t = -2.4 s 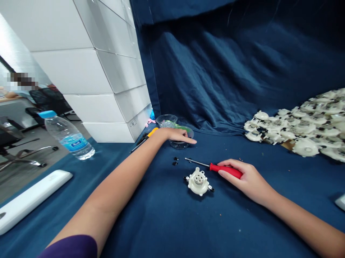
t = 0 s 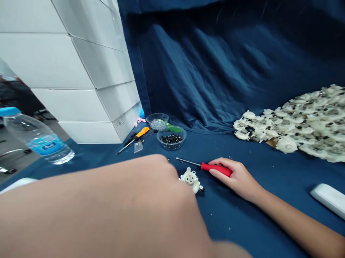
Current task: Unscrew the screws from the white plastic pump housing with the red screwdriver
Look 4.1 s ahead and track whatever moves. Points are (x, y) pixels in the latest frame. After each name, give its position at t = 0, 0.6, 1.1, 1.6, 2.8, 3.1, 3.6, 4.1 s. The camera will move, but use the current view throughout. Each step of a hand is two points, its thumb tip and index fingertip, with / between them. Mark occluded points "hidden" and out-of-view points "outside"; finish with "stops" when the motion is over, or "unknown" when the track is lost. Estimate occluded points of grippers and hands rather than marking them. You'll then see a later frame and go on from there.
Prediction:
red-handled screwdriver: (209, 168) (219, 168) (214, 168) (210, 169) (208, 169) stops

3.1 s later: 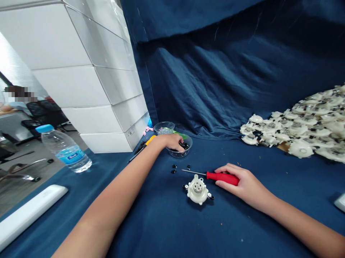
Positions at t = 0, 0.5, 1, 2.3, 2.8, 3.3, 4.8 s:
left hand: (183, 153)/(184, 145) (182, 151)/(186, 147) (189, 144)/(185, 145) (196, 150)/(187, 148) (198, 147)/(188, 150) (194, 152)/(188, 147) (199, 150)/(187, 155)

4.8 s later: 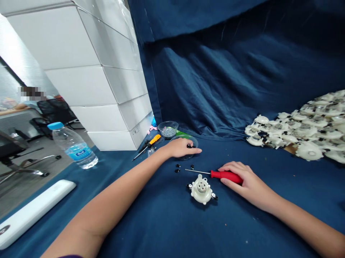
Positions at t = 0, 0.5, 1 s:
left hand: (203, 150)/(190, 154) (198, 145)/(188, 152) (192, 129)/(188, 138)

